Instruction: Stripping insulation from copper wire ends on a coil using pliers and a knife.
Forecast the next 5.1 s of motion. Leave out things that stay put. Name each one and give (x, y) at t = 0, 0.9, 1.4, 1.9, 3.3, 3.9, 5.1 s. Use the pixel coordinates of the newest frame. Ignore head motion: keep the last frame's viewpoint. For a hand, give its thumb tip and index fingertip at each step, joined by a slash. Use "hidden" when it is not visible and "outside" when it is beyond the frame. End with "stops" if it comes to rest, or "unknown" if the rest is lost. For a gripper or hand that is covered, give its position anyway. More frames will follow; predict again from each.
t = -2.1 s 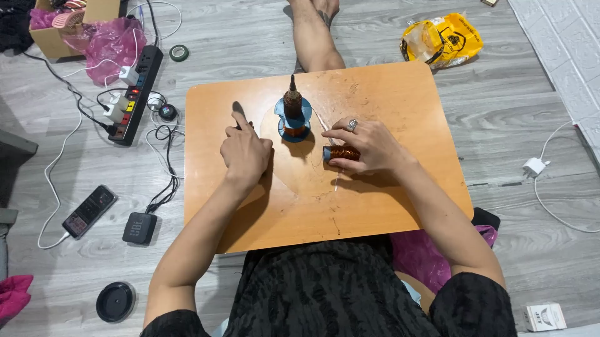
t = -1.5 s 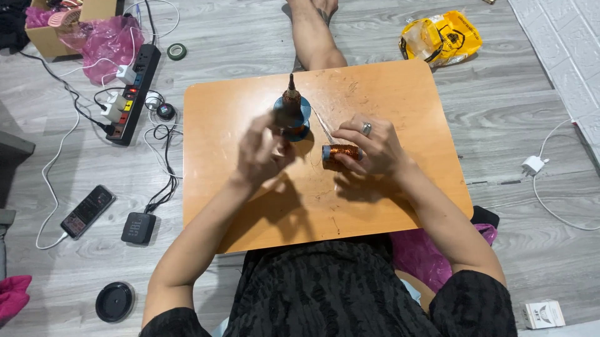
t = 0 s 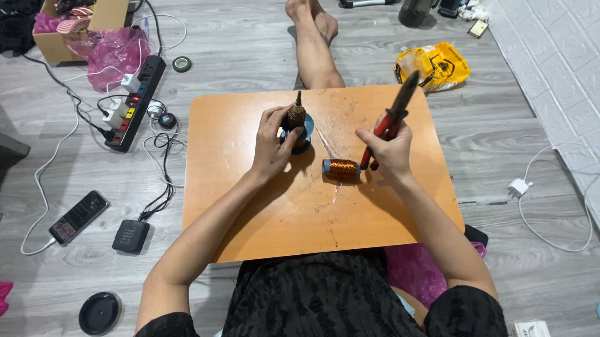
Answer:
red and black cutting pliers: (392, 118) (369, 109) (366, 113) (363, 118) (338, 135) (343, 128) (331, 142)
motor armature coil with shaft: (296, 114) (290, 141) (308, 144) (308, 137) (296, 131) (294, 128) (292, 138)
large blue wire spool: (297, 137) (297, 137) (297, 137) (277, 123) (263, 120) stops
left hand: (302, 127)/(295, 105) (299, 155)/(292, 125) (315, 155)/(312, 133) (315, 147)/(306, 128) (294, 138)/(300, 122) (296, 138)/(297, 121) (292, 146)/(292, 125)
right hand: (363, 130)/(379, 130) (368, 120)/(375, 126) (366, 124)/(373, 129) (362, 125)/(370, 130) (348, 147)/(348, 137) (358, 148)/(352, 135) (350, 156)/(341, 144)

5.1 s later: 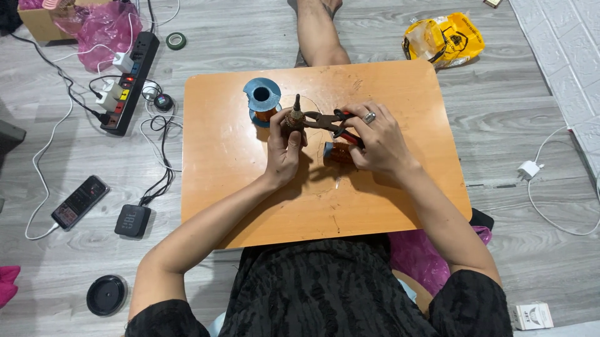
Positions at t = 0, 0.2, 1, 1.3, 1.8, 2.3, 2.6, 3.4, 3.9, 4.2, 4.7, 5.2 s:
red and black cutting pliers: (336, 124) (336, 124) (335, 123) (339, 118) (337, 125) (339, 125) (342, 127) (338, 124) (341, 127) (348, 121) (342, 126) (340, 127)
left hand: (294, 129)/(294, 106) (295, 128)/(292, 105) (293, 124)/(293, 104) (288, 124)/(293, 104) (291, 126)/(294, 102) (295, 126)/(296, 101) (294, 124)/(296, 102) (287, 123)/(304, 108) (287, 122)/(303, 109) (293, 125)/(305, 107) (309, 129)/(298, 103) (314, 131)/(296, 108)
right hand: (356, 138)/(346, 126) (357, 140)/(346, 127) (360, 141)/(346, 112) (361, 135)/(353, 126) (353, 142)/(348, 131) (361, 142)/(357, 140) (362, 141)/(356, 141) (359, 139)/(356, 130) (358, 136)/(361, 134) (363, 135)/(368, 138) (360, 141)/(361, 137) (357, 150)/(354, 140)

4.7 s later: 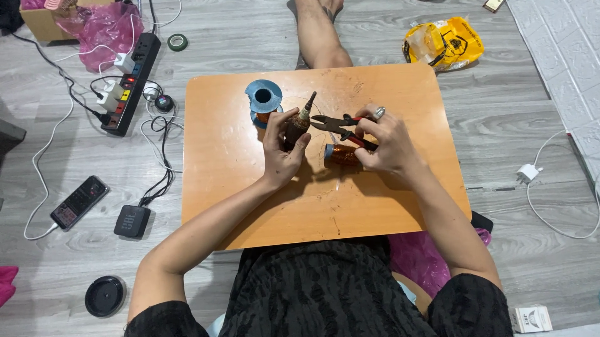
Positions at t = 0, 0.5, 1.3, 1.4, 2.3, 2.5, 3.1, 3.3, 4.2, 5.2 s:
red and black cutting pliers: (343, 127) (341, 129) (338, 129) (338, 130) (344, 126) (343, 123) (363, 114) (376, 107) stops
motor armature coil with shaft: (297, 125) (296, 126) (293, 124) (293, 125) (284, 121) (285, 119) (297, 125) (299, 126) (300, 128) (317, 145)
left hand: (310, 130)/(299, 104) (315, 132)/(297, 109) (313, 130)/(293, 110) (313, 129)/(293, 111) (305, 120)/(285, 103) (304, 120)/(284, 103) (311, 129)/(296, 105) (308, 132)/(300, 105) (312, 135)/(296, 108) (319, 137)/(320, 135)
right hand: (361, 143)/(362, 139) (358, 151)/(355, 142) (355, 151)/(352, 143) (354, 151)/(350, 142) (349, 140)/(347, 121) (347, 135)/(349, 117) (365, 128)/(371, 123) (369, 315)/(396, 323) unknown

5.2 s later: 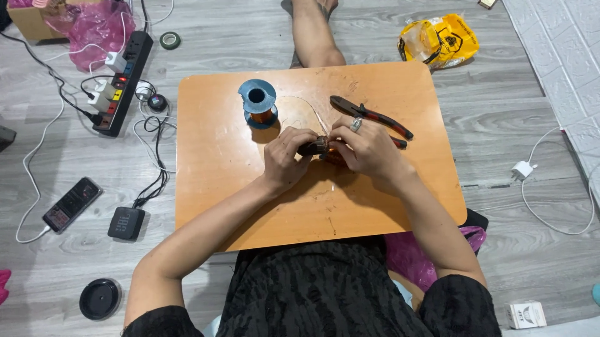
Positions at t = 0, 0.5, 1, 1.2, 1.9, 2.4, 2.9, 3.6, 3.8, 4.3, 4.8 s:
motor armature coil with shaft: (315, 147) (322, 151) (308, 132) (305, 132) (305, 132) (306, 133) (307, 134) (307, 134) (307, 136) stops
left hand: (317, 139)/(318, 137) (320, 144)/(320, 146) (315, 134)/(305, 132) (314, 132)/(301, 130) (317, 133)/(301, 129) (317, 134)/(302, 130) (318, 135)/(303, 131) (318, 135)/(304, 131) (317, 135)/(304, 131) (317, 135)/(307, 134) (316, 135)/(308, 136)
right hand: (328, 138)/(331, 139) (345, 137)/(339, 142) (407, 104)/(394, 116) (400, 118)/(387, 132) (370, 132)/(367, 143) (366, 131)/(364, 142) (358, 132)/(355, 141) (355, 134)/(350, 143) (347, 141)/(345, 142) (330, 144)/(322, 131) (328, 148)/(322, 133)

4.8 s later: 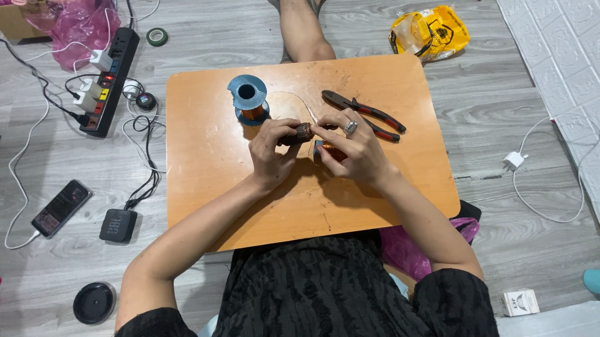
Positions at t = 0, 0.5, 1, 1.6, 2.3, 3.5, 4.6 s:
left hand: (306, 131)/(298, 133) (313, 136)/(298, 125) (314, 143)/(301, 128) (314, 141)/(301, 126) (296, 132)/(291, 116) (293, 135)/(292, 125) (291, 131)/(294, 123)
right hand: (318, 143)/(311, 129) (330, 131)/(326, 124) (321, 129)/(317, 127) (318, 130)/(321, 131) (311, 142)/(303, 126) (315, 143)/(309, 137) (310, 141)/(308, 138)

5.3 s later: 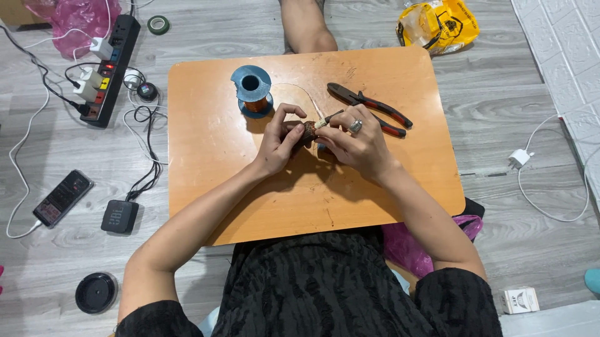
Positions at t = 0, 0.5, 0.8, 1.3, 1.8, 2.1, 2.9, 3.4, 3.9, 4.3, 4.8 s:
red and black cutting pliers: (367, 106) (367, 106) (367, 106) (367, 106) (367, 106) (367, 106) (362, 102) (361, 104) (362, 103) (369, 86) (376, 77)
motor armature coil with shaft: (306, 131) (305, 132) (304, 130) (302, 128) (303, 128) (304, 125) (297, 113) stops
left hand: (299, 123)/(304, 115) (300, 122)/(305, 115) (301, 123)/(304, 114) (305, 125)/(305, 114) (311, 126)/(308, 113) (311, 123)/(307, 112) (298, 107)/(295, 102) (300, 109)/(297, 104) stops
right hand: (315, 133)/(319, 131) (314, 132)/(318, 130) (314, 130)/(315, 129) (315, 128)/(312, 127) (314, 128)/(319, 131) (316, 126)/(321, 127) (372, 121)/(376, 102) (373, 124)/(374, 102) (376, 116)/(379, 103) (377, 108)/(375, 102) (377, 98)/(362, 98)

